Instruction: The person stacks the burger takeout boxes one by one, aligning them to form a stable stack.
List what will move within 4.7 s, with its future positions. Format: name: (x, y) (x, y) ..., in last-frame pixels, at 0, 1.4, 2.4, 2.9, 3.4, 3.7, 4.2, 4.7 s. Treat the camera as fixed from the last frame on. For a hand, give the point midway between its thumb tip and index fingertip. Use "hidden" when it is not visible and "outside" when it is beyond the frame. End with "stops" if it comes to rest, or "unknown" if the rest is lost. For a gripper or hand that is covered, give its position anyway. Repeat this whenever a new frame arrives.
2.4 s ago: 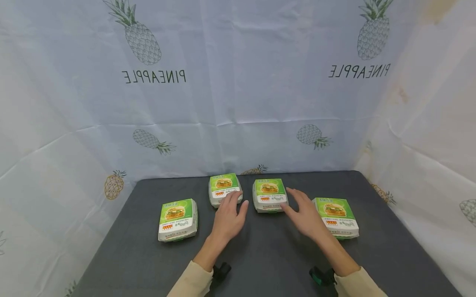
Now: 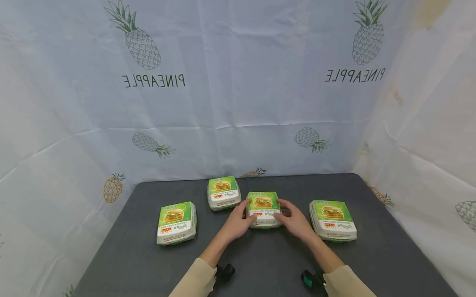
green and white burger box: (263, 210) (258, 229) (255, 239) stops
left hand: (254, 209) (247, 231) (245, 234) stops
right hand: (276, 209) (272, 226) (270, 237) (273, 240) (292, 237) (310, 227) (335, 220) (342, 220)

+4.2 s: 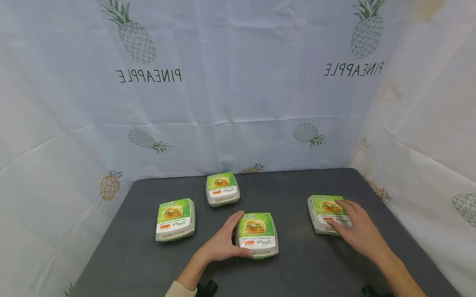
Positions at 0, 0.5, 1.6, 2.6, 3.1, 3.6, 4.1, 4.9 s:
green and white burger box: (257, 236) (257, 236) (258, 236) (258, 235) (258, 235) (257, 236) (256, 237) (258, 249)
green and white burger box: (330, 214) (331, 215) (325, 215) (310, 214) (301, 213) (290, 215) (281, 218) (265, 221)
right hand: (334, 215) (340, 214) (336, 214) (322, 213) (314, 212) (304, 214) (294, 218) (283, 223)

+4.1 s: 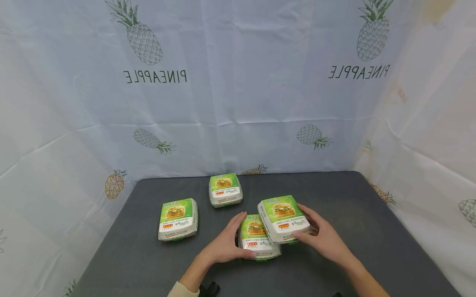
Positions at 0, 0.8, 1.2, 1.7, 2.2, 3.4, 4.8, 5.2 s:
green and white burger box: (258, 238) (260, 251) stops
green and white burger box: (283, 219) (268, 222) (262, 223) stops
left hand: (251, 233) (250, 226) (247, 222) (246, 222) (246, 220) (245, 220) (220, 190) (221, 185)
right hand: (296, 221) (286, 225) (280, 223) stops

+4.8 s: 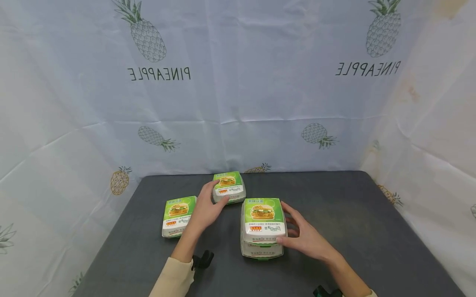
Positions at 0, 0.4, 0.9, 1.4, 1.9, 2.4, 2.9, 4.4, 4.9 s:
green and white burger box: (229, 188) (229, 188) (230, 187) (230, 187) (234, 184) (236, 180) hidden (249, 184) (254, 191)
left hand: (223, 189) (224, 184) (226, 186) (226, 186) (230, 184) (231, 179) unknown

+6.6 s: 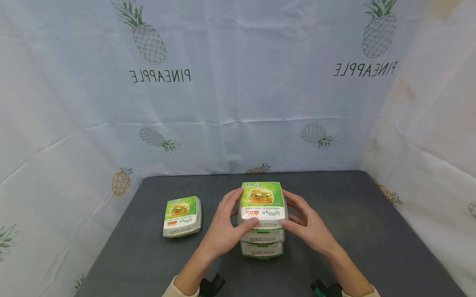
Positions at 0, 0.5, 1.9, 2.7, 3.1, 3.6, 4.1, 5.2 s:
green and white burger box: (182, 217) (182, 217) (182, 217) (182, 217) (182, 217) (183, 216) (184, 215) (201, 204)
left hand: (250, 206) (250, 207) (246, 207) (203, 202) (182, 202) (175, 212) (175, 217) (192, 205)

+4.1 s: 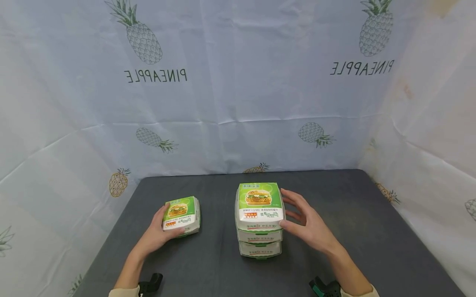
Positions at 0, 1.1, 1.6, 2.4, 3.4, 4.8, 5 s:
green and white burger box: (260, 205) (259, 206) (259, 207) (260, 207) (259, 215) stops
green and white burger box: (181, 216) (198, 205) (202, 198) (205, 182) (230, 179) (258, 180) (260, 182)
left hand: (173, 217) (189, 205) (192, 199) (192, 186) (221, 181) (241, 180) (242, 181)
right hand: (283, 207) (282, 208) (283, 208) (282, 208) (284, 204) (282, 181) (284, 182)

